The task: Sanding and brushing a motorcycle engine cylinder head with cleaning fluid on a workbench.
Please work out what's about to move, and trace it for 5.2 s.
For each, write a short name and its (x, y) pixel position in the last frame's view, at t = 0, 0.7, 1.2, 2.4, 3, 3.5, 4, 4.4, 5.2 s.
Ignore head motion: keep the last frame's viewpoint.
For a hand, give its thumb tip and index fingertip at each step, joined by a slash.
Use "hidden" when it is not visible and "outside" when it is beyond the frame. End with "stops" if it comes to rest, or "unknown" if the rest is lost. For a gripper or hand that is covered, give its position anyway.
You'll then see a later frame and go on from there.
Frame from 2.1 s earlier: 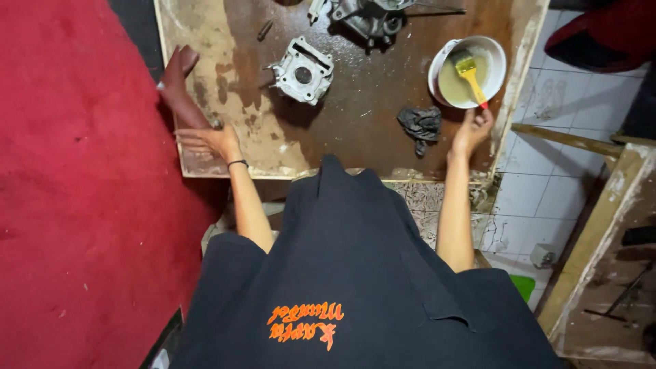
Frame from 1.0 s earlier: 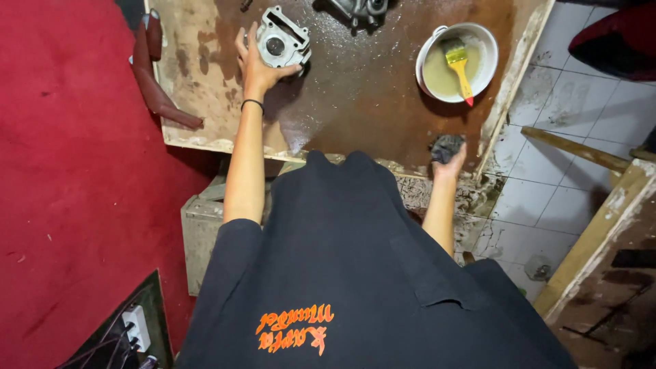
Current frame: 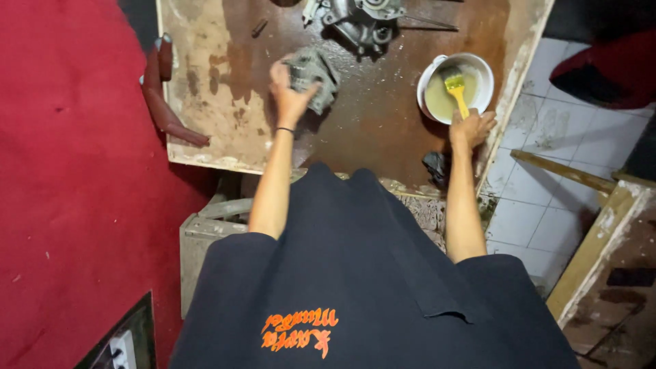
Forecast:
silver metal cylinder head: (311, 79) (315, 81) (358, 85) (359, 76) (359, 70) (348, 77) (349, 82) (370, 88) (366, 89)
yellow paintbrush with red tip: (458, 94) (459, 86) (467, 102) (348, 109) (342, 88) (398, 80) (392, 85) (410, 98) (380, 100)
left hand: (320, 85)/(289, 59) (326, 94)/(291, 61) (366, 96)/(335, 62) (326, 64)/(329, 58) (326, 62)/(329, 52) (311, 67)/(324, 61) (316, 66)/(329, 60) (350, 67)/(351, 62) (334, 65)/(345, 62)
right hand: (454, 113)/(468, 113) (463, 81)/(464, 80) (466, 101)/(470, 95) (351, 121)/(349, 111) (350, 95)/(349, 87) (417, 83)/(410, 81) (409, 93)/(404, 91) (428, 102)/(423, 98) (395, 98)/(391, 96)

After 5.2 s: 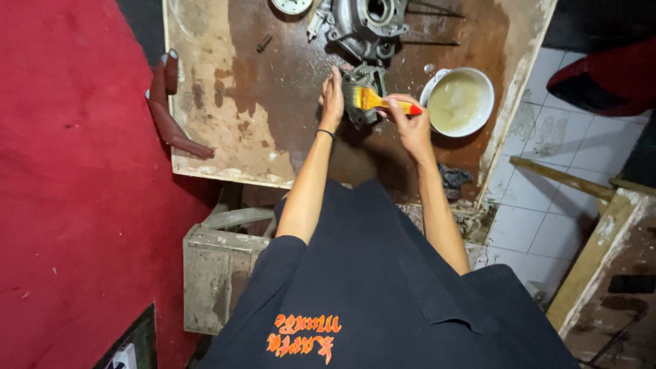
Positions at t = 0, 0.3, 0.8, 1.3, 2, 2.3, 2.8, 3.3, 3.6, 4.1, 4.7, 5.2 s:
yellow paintbrush with red tip: (376, 100) (421, 84) (390, 118) (387, 128) (398, 117) (392, 119) (351, 122) (369, 89) (362, 130) (360, 129) (412, 125) (465, 105)
left hand: (332, 71)/(342, 68) (344, 77)/(353, 72) (347, 74)/(353, 71) (353, 73)/(353, 73) (341, 69)/(347, 68) (338, 67)/(335, 65) (334, 66)/(334, 62) (337, 72)/(334, 66) (337, 72)/(335, 67) (330, 68)/(331, 65) (328, 69)/(330, 65) (334, 68)/(333, 65)
right hand: (392, 101)/(388, 100) (427, 88)/(424, 84) (411, 125)/(405, 121) (407, 130)/(403, 128) (414, 122)/(410, 119) (407, 121)/(402, 120) (354, 131)/(353, 123) (367, 100)/(369, 91) (370, 154)/(363, 142) (365, 152)/(359, 142) (410, 139)/(411, 133) (484, 107)/(474, 105)

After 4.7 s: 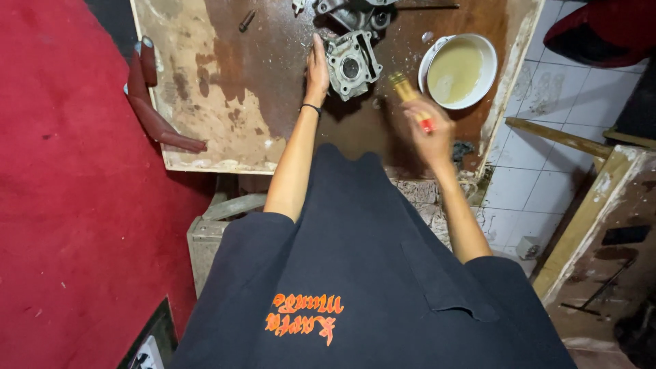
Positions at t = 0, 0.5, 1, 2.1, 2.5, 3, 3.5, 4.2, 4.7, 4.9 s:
yellow paintbrush with red tip: (410, 97) (465, 71) (468, 76) (368, 67) (390, 62) (394, 67) (382, 54) (383, 52) (400, 42) (398, 76)
left hand: (316, 39)/(318, 35) (323, 38)/(321, 34) (319, 38)/(318, 35) (318, 40)/(317, 36) (318, 40)/(317, 37) (320, 42)/(318, 36) (318, 44)/(317, 39) (320, 45)/(319, 38) stops
right hand: (409, 113)/(409, 106) (485, 72)/(474, 70) (485, 76)/(477, 74) (393, 68)/(385, 65) (408, 67)/(403, 62) (411, 77)/(406, 72) (384, 58)/(383, 54) (407, 56)/(399, 52) (422, 45)/(417, 39) (419, 76)/(416, 72)

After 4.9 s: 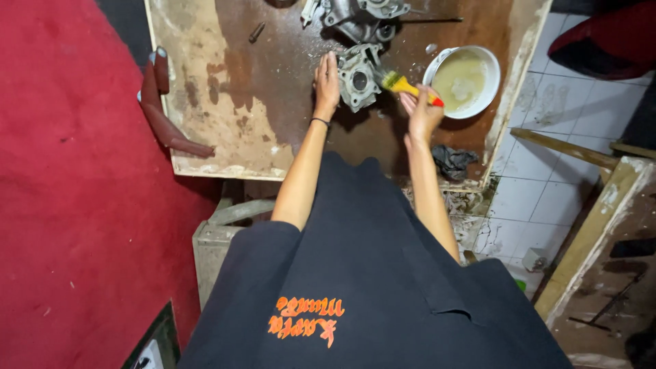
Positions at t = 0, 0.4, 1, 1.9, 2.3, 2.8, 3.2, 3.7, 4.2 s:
yellow paintbrush with red tip: (403, 86) (394, 57) (391, 64) (415, 74) (412, 101) (354, 111) (357, 91) (372, 113) (391, 97)
left hand: (331, 58)/(328, 51) (333, 61)/(331, 54) (335, 62)/(334, 55) (334, 62)/(330, 53) (335, 62)/(328, 54) (328, 61)/(324, 53) (329, 60)/(326, 53) (317, 52)/(320, 49) (316, 53)/(316, 50)
right hand: (424, 85)/(420, 82) (413, 58)/(408, 53) (412, 65)/(408, 62) (431, 76)/(429, 72) (430, 101)/(428, 98) (364, 138)/(353, 127) (366, 115)/(356, 102) (395, 111)/(389, 110) (400, 104)/(397, 98)

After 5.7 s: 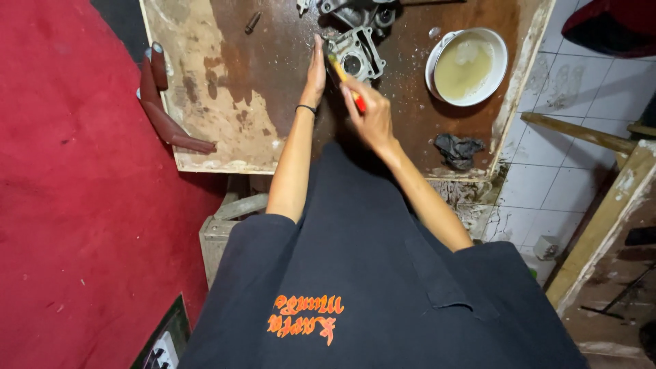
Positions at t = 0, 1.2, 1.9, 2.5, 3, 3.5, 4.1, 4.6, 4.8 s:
yellow paintbrush with red tip: (341, 75) (350, 106) (383, 72) (373, 55) (397, 55) (392, 64) (363, 89) (352, 75) (337, 100)
right hand: (349, 94)/(348, 85) (359, 128)/(351, 115) (386, 86)/(386, 79) (379, 58)/(378, 54) (421, 56)/(415, 52) (416, 70)/(408, 64) (386, 92)/(378, 87) (353, 89)/(349, 78) (352, 130)/(337, 114)

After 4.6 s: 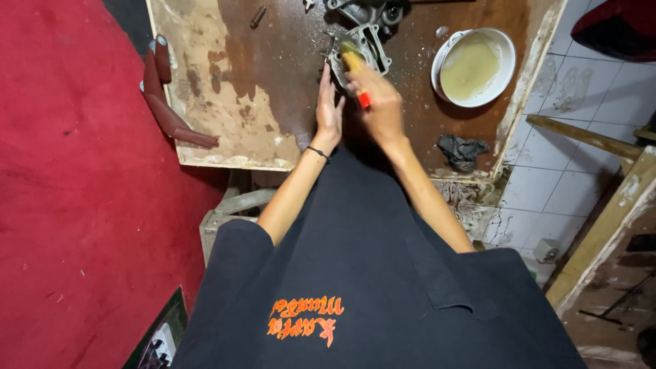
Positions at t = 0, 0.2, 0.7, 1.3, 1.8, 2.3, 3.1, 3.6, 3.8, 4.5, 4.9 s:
yellow paintbrush with red tip: (355, 70) (340, 94) (345, 98) (371, 108) (396, 107) (389, 109) (372, 120) (360, 95) (361, 117) (388, 100) (397, 100)
left hand: (323, 80)/(327, 65) (301, 84)/(320, 73) (315, 79)/(333, 70) (338, 81)/(339, 74) (337, 76)/(339, 76) (340, 82)/(337, 74) (336, 81)/(337, 80) (334, 83)/(333, 77) (335, 95)/(334, 76) (283, 89)/(320, 97) (331, 64)/(306, 43)
right hand: (356, 84)/(352, 72) (354, 126)/(339, 108) (361, 121)/(347, 109) (373, 133)/(367, 120) (395, 131)/(389, 118) (390, 127)/(389, 118) (379, 144)/(375, 133) (361, 116)/(360, 106) (369, 141)/(363, 128) (389, 121)/(387, 112) (396, 117)/(396, 108)

